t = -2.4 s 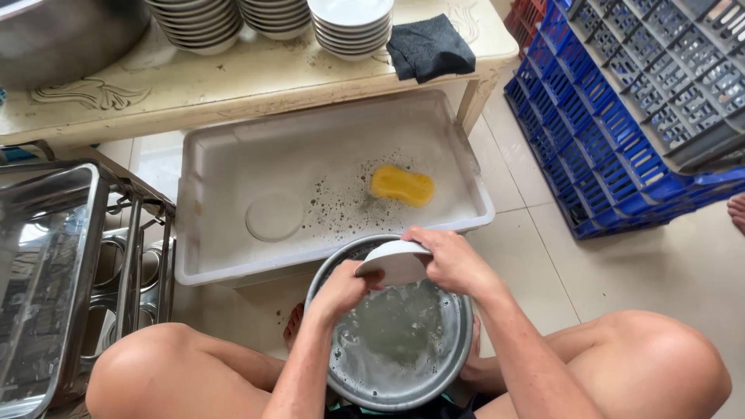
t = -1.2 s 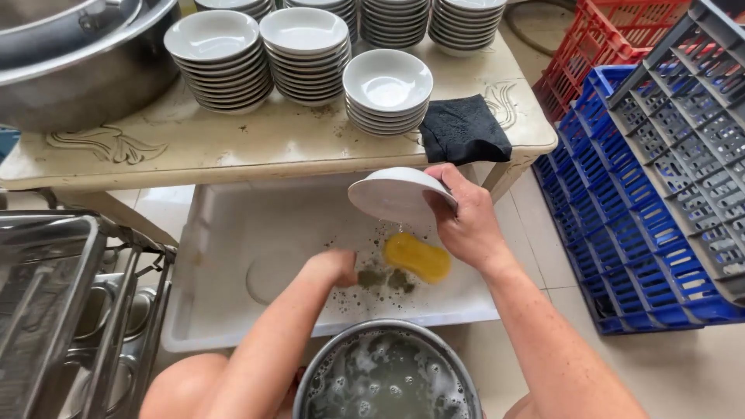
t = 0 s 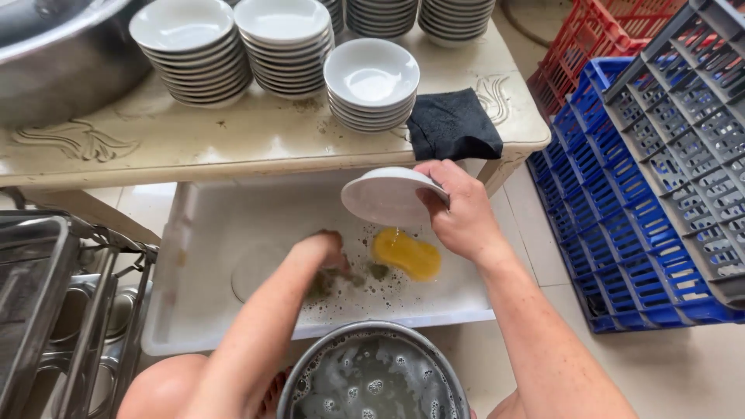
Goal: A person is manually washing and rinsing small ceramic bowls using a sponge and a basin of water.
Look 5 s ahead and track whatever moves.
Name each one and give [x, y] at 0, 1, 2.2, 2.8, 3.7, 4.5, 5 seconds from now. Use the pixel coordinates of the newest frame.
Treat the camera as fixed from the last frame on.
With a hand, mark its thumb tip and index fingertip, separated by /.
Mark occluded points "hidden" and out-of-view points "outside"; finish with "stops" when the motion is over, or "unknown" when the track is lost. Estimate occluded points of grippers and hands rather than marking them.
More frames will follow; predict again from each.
small white ceramic bowl: [391, 197] [366, 221] [387, 196] [348, 214] [347, 216] [365, 205] [346, 226]
black cloth: [454, 126] [450, 125] [366, 191] [377, 188] [371, 200] [430, 179] [348, 197]
left hand: [347, 272]/[338, 254] [337, 214]/[349, 216] [336, 164]/[376, 187] [303, 167]/[380, 180] [302, 162]/[371, 172] [321, 170]/[338, 185] [314, 172]/[352, 175]
right hand: [422, 184]/[412, 173] [471, 140]/[462, 155] [357, 244]/[363, 218] [375, 240]/[350, 188] [353, 278]/[337, 195] [432, 175]/[415, 167] [342, 217]/[324, 178]

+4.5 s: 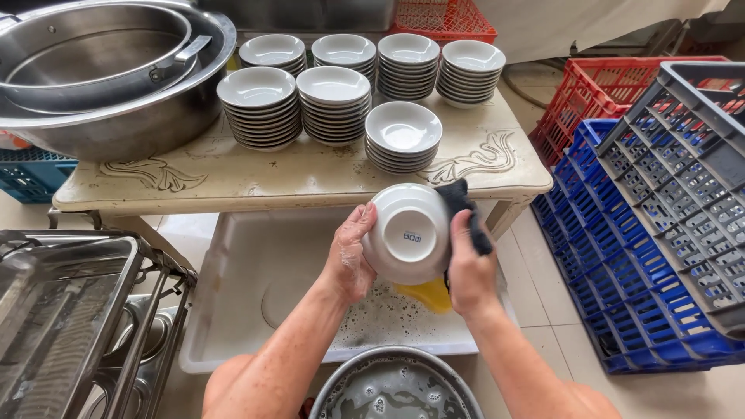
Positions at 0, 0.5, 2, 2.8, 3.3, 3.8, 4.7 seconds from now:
small white ceramic bowl: [407, 233] [392, 251] [374, 210] [411, 227] [377, 224] [391, 204] [407, 119]
black cloth: [463, 212] [398, 224] [400, 231] [410, 245] [474, 222] [469, 166] [467, 160]
left hand: [370, 204]/[382, 217] [368, 204]/[397, 208] [332, 195]/[363, 189] [371, 196]/[411, 220] [340, 206]/[350, 218] [351, 202]/[364, 204] [379, 107]/[385, 126]
right hand: [466, 208]/[450, 202] [392, 241]/[380, 209] [386, 277]/[396, 232] [413, 275]/[398, 246] [487, 189]/[483, 183] [476, 164]/[472, 151] [450, 120]/[449, 108]

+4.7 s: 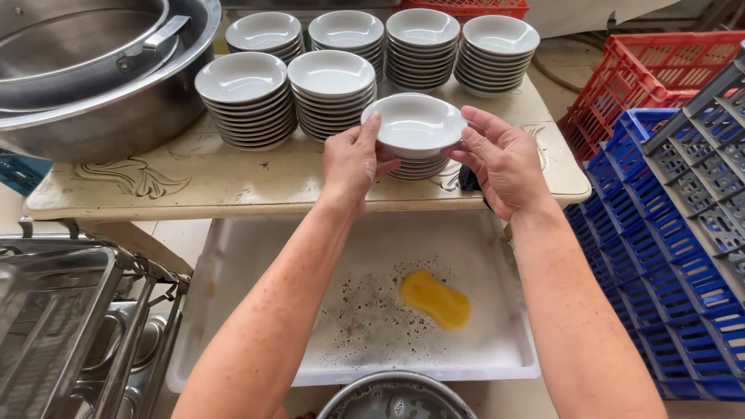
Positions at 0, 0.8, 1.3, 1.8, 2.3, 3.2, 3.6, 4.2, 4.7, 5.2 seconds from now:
small white ceramic bowl: hidden hidden hidden hidden [365, 326] [372, 288] [377, 261] stops
yellow sponge: [435, 299] [435, 299] [435, 299] [423, 307] [416, 315] [396, 282] [403, 233] [392, 251] [391, 242] [377, 239]
left hand: [377, 114]/[386, 133] [380, 128]/[369, 129] [335, 188]/[343, 198] [375, 333]/[367, 318] [362, 345]/[342, 301] [353, 280]/[348, 271] [360, 275]/[357, 250] [337, 235]/[354, 235] [345, 233]/[357, 228] [353, 233]/[355, 223]
right hand: [465, 130]/[465, 112] [459, 129]/[463, 118] [454, 182]/[450, 191] [421, 341]/[427, 300] [411, 342]/[426, 308] [400, 306]/[395, 275] [405, 254]/[407, 219] [408, 267]/[406, 264] [405, 259]/[405, 256] [386, 258]/[383, 250]

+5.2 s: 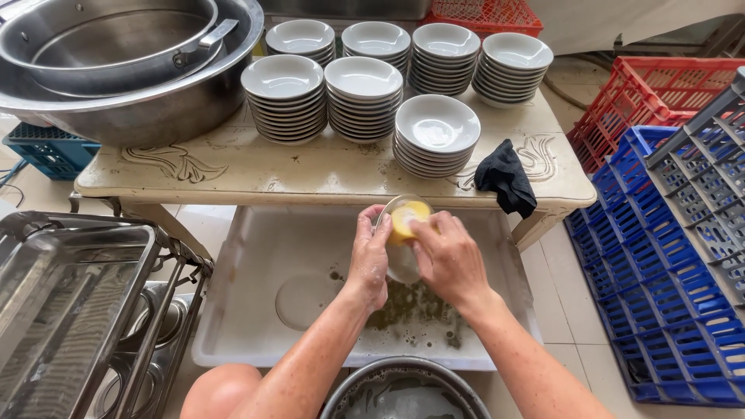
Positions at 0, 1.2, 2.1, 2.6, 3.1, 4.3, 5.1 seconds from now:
small white ceramic bowl: [403, 240] [414, 251] [403, 232] [427, 242] [412, 239] [401, 217] [409, 223]
yellow sponge: [409, 221] [408, 222] [429, 214] [460, 254] [436, 201] [390, 233] [398, 237]
left hand: [385, 215]/[385, 208] [378, 217]/[392, 218] [374, 205]/[378, 201] [413, 254]/[393, 205] [409, 221]/[419, 216] [363, 216]/[384, 207] [370, 218]/[387, 210]
right hand: [413, 241]/[411, 233] [416, 241]/[409, 227] [443, 233]/[438, 221] [445, 243]/[452, 226] [439, 219]/[440, 198] [398, 261]/[393, 251] [405, 263]/[407, 256]

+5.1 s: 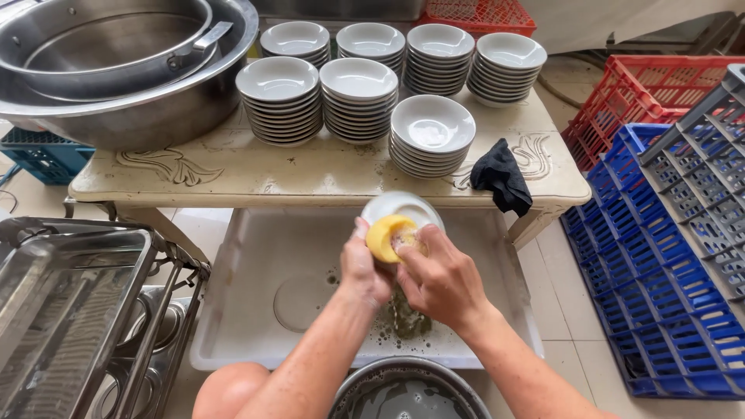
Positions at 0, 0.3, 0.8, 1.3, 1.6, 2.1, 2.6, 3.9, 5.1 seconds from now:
small white ceramic bowl: [403, 223] [403, 222] [410, 258] [399, 218] [410, 231] [388, 233] [407, 247] [409, 266] [411, 412]
yellow sponge: [391, 237] [415, 219] [412, 207] [452, 228] [447, 239] [401, 235] [419, 215] [440, 297] [456, 285]
left hand: [364, 219]/[381, 211] [372, 209]/[380, 199] [398, 226]/[406, 220] [344, 205]/[365, 201] [366, 214]/[385, 224] [358, 199]/[386, 198] [378, 206]/[413, 211] [378, 268]/[408, 244] [394, 414]/[400, 416]
right hand: [399, 263]/[401, 257] [415, 240]/[414, 238] [418, 224]/[418, 218] [468, 215]/[460, 210] [426, 221]/[430, 207] [417, 262]/[403, 240] [432, 232]/[425, 228] [425, 301]/[429, 277] [425, 406]/[412, 397]

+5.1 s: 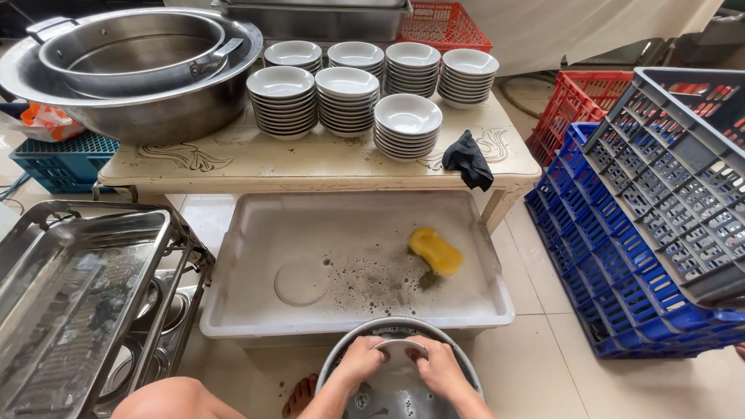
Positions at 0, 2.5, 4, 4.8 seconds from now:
left hand: [384, 359]/[389, 359] [375, 350]/[389, 355] [371, 345]/[376, 346] [372, 339]/[387, 350]
right hand: [411, 351]/[400, 345] [372, 377]/[365, 368] [365, 376]/[362, 358] [372, 376]/[378, 364]

